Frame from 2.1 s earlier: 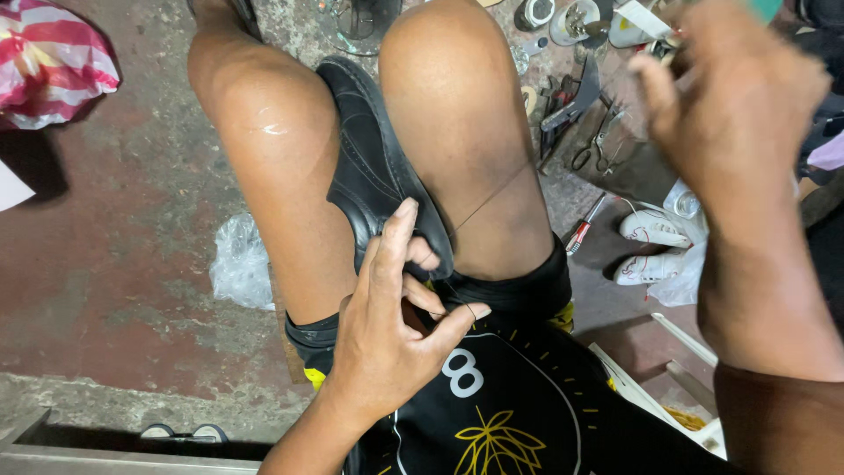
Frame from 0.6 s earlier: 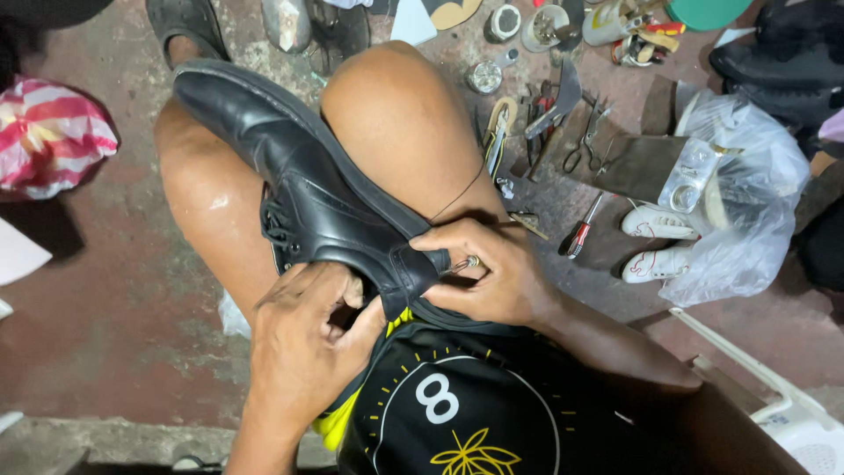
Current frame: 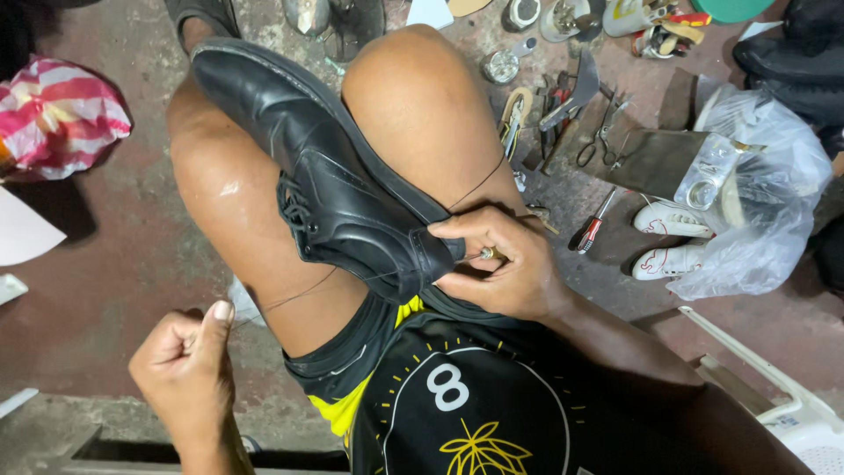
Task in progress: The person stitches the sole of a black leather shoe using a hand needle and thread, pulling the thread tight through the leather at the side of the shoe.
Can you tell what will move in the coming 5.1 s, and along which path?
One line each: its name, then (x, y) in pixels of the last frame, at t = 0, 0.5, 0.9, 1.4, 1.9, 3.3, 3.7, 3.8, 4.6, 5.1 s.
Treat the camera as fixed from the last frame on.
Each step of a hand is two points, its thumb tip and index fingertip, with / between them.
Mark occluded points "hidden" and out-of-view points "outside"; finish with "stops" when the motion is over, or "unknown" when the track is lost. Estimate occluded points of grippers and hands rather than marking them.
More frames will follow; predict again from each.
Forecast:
black leather shoe: (330, 172) (323, 169) (329, 176) (332, 168) (332, 168) (334, 181) (319, 175) (316, 175) (295, 175) (304, 171)
stitching awl needle: (485, 253) (484, 250) (479, 259) (482, 249) (525, 253) (553, 152) (439, 266) (431, 269) (417, 255) (410, 260)
black thread: (301, 292) (254, 273) (246, 274) (252, 261) (261, 257) (473, 179) (254, 248) stops
left hand: (234, 294)/(222, 337) (386, 280)/(381, 258) (380, 286)/(367, 283) (389, 266)/(370, 283) (382, 289)/(382, 276) (394, 279)/(388, 268) (393, 274)/(387, 260) (391, 273)/(386, 260) (400, 269)/(381, 253) (403, 273)/(382, 263)
right hand: (443, 276)/(440, 229) (436, 271)/(436, 221) (447, 297)/(441, 209) (452, 286)/(456, 211) (499, 267)/(511, 268) (555, 170)/(531, 174) (467, 281)/(441, 257) (464, 282)/(433, 258) (467, 294)/(423, 247) (440, 273)/(430, 264)

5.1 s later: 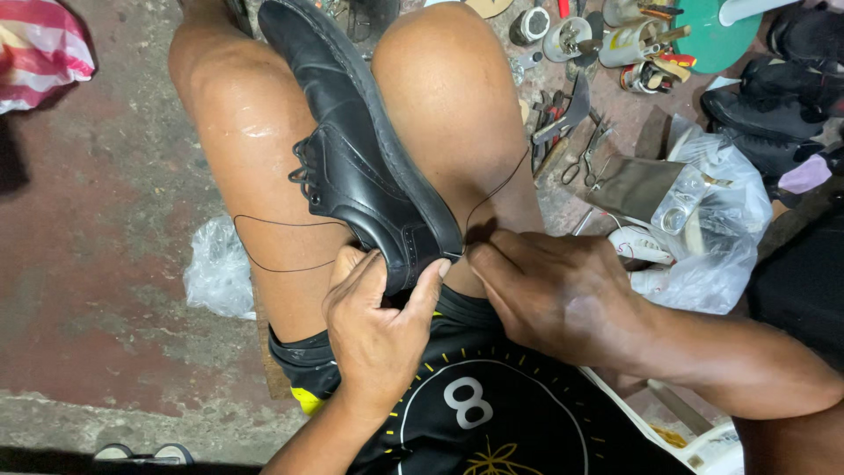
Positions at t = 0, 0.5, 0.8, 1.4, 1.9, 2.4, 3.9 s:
black leather shoe: (359, 152) (356, 151) (380, 162) (398, 154) (372, 161) (366, 165) (384, 145)
stitching awl needle: (459, 256) (454, 255) (528, 252) (552, 248) (478, 261) (481, 259) (510, 258)
black thread: (277, 223) (277, 223) (286, 289) (265, 280) (274, 283) (273, 278) (502, 219)
left hand: (445, 269)/(426, 257) (420, 279)/(400, 265) (206, 330)/(200, 326) (367, 310)/(363, 313) (391, 264)/(387, 269) (384, 281)/(381, 293) (486, 281)/(483, 270)
right hand: (488, 271)/(483, 261) (470, 265)/(478, 257) (506, 255)/(511, 245) (520, 249)/(525, 243) (503, 271)/(500, 263) (514, 286)/(498, 263) (512, 266)/(569, 248)

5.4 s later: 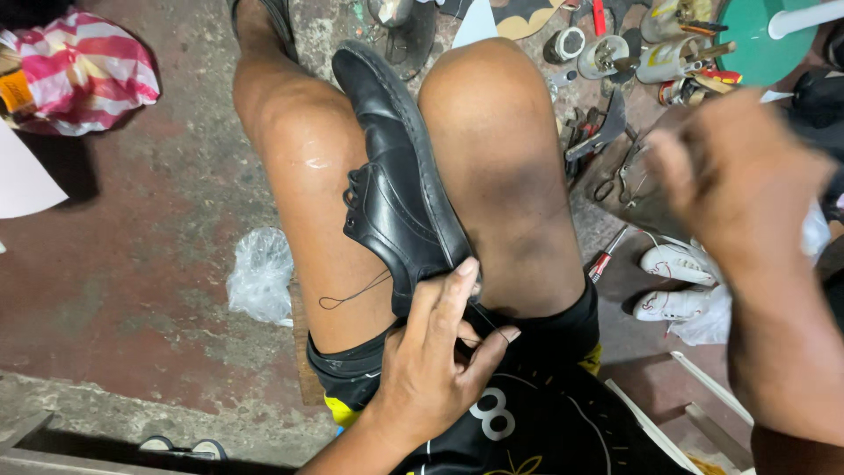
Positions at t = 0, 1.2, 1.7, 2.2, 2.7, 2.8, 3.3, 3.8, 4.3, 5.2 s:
stitching awl needle: hidden (527, 280) (531, 279) (528, 285) (558, 285) (533, 285) (596, 277) (519, 287) (511, 283) (498, 277)
black thread: (356, 292) hidden (340, 295) (313, 287) (313, 285) (320, 279) (338, 273) (326, 286) (329, 271) (342, 265)
left hand: (509, 336)/(463, 263) (436, 286)/(427, 288) (280, 288)/(262, 295) (428, 292)/(416, 290) (427, 287)/(420, 289) (437, 287)/(423, 292) (424, 294)/(424, 283) (432, 298)/(420, 309) (458, 287)/(442, 271) (453, 275)/(445, 265)
right hand: (641, 163)/(668, 146) (475, 303)/(484, 247) (479, 296)/(490, 245) (478, 303)/(489, 247) (518, 321)/(527, 220) (504, 309)/(515, 240) (560, 291)/(569, 298) (479, 281)/(508, 297) (499, 259)/(510, 275) (534, 294)/(505, 265)

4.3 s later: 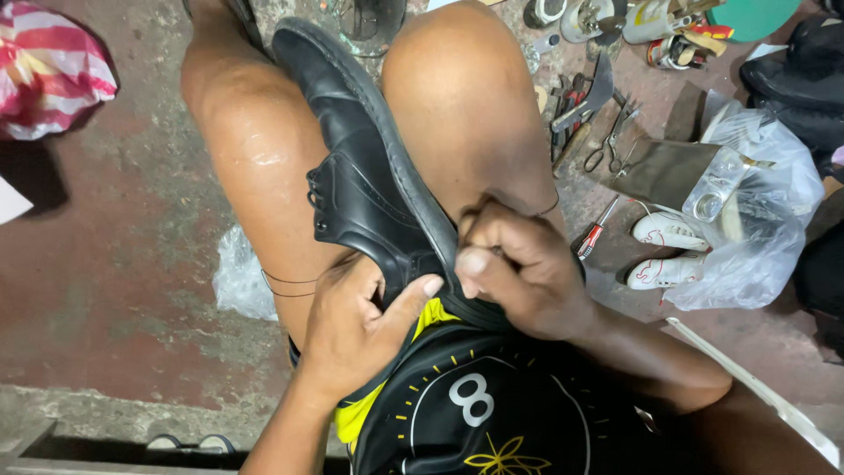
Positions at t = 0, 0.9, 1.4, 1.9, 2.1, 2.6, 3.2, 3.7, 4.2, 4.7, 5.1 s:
black leather shoe: (365, 165) (363, 164) (357, 162) (363, 161) (360, 164) (355, 172) (387, 177) (363, 181) (366, 178) (359, 172) (360, 171)
stitching awl needle: (486, 278) (472, 272) (462, 265) (463, 261) (459, 265) (459, 266) (540, 254) (472, 272) (470, 278) (484, 260) (559, 254)
black thread: (287, 281) (302, 273) (302, 273) (302, 273) (302, 273) (300, 285) (324, 307) (297, 327) (512, 224) (509, 210) (492, 260)
left hand: (431, 286)/(415, 269) (427, 273)/(419, 262) (429, 273)/(417, 259) (436, 276)/(424, 269) (435, 274)/(423, 267) (309, 311)/(322, 313) (391, 324)/(375, 316) (390, 275)/(393, 273) (386, 297)/(390, 301) (391, 282)/(382, 295) (374, 290)/(362, 277)
right hand: (470, 255)/(483, 271) (512, 287)/(478, 260) (522, 304)/(478, 260) (508, 302)/(476, 262) (491, 292)/(486, 278) (472, 272)/(485, 266) (517, 261)/(515, 248) (495, 280)/(495, 273) (511, 299)/(488, 280) (496, 279)/(524, 257) (533, 256)/(581, 242)

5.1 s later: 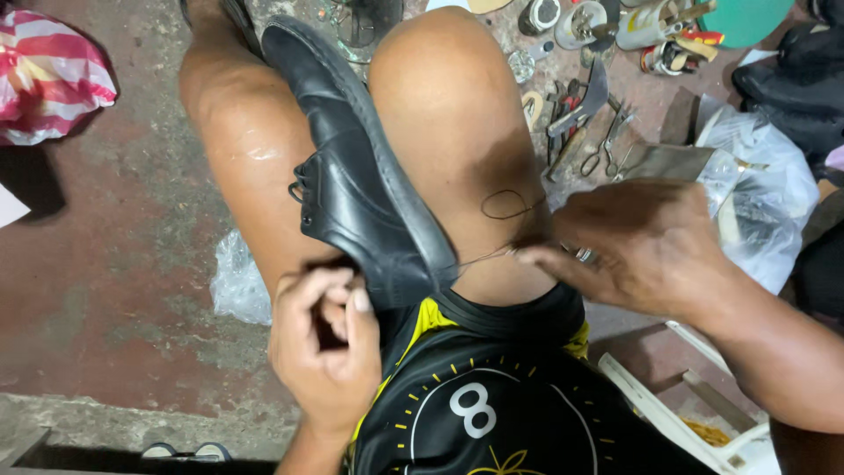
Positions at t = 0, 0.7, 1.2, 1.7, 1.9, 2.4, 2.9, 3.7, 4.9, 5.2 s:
black leather shoe: (353, 169) (359, 167) (354, 163) (354, 164) (360, 156) (358, 165) (362, 173) (370, 180) (366, 176) (365, 166)
stitching awl needle: (554, 251) (499, 293) (516, 288) (533, 284) (441, 283) (470, 279) (499, 275) stops
black thread: (485, 256) (513, 207) (456, 280) (459, 298) (423, 287) (475, 246) hidden hidden (461, 279) (461, 276)
left hand: (368, 288)/(356, 275) (427, 294)/(423, 283) (374, 298)/(376, 255) (462, 313)/(446, 228) (466, 315)/(414, 214) (468, 314)/(402, 207) (352, 283)/(355, 273) (407, 291)/(398, 294) (403, 289)/(390, 290) (398, 275)/(391, 274)
right hand: (528, 253)/(576, 238) (477, 315)/(475, 271) (497, 284)/(484, 266) (489, 306)/(492, 287) (447, 283)/(453, 272) (552, 242)/(536, 209) (464, 317)/(450, 231) (460, 307)/(460, 242) (451, 300)/(454, 238) (452, 303)/(454, 238)

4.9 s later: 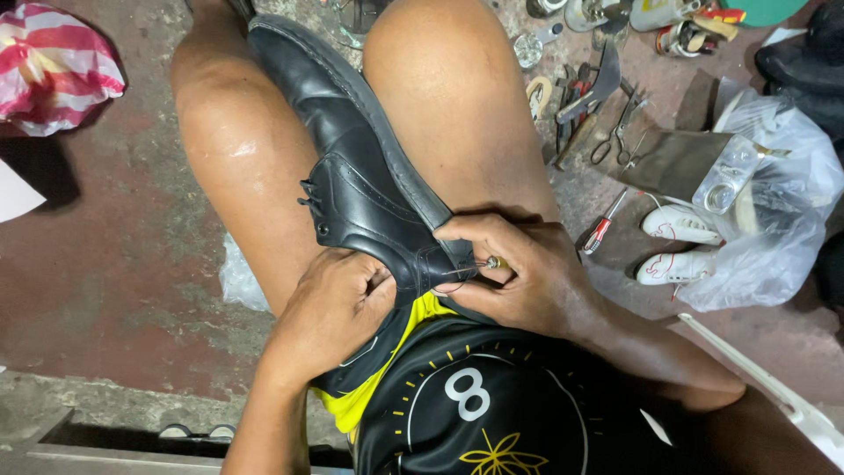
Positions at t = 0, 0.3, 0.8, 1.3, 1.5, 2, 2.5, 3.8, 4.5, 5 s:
black leather shoe: (356, 165) (354, 155) (361, 158) (373, 161) (360, 172) (364, 168) (363, 165) (352, 162) (342, 153) (320, 132)
stitching awl needle: (492, 263) (491, 261) (505, 251) (513, 257) (501, 269) (515, 278) (502, 275) (483, 270) (476, 244) (533, 262)
black thread: (451, 270) (450, 269) (348, 274) (264, 295) (273, 307) (281, 300) (284, 294) (283, 295) (272, 293) (457, 223)
left hand: (395, 280)/(383, 280) (389, 265)/(383, 264) (314, 290)/(295, 319) (348, 297)/(349, 267) (408, 286)/(397, 284) (377, 293)/(368, 302) (374, 283)/(365, 297) (396, 292)/(394, 292) (420, 280)/(397, 289) (396, 246)/(390, 239)
right hand: (443, 290)/(444, 228) (443, 294)/(444, 228) (456, 289)/(456, 222) (460, 288)/(462, 221) (454, 296)/(452, 232) (496, 324)/(474, 220) (469, 300)/(465, 234) (448, 281)/(460, 288) (444, 247)/(450, 261) (511, 247)/(488, 221)

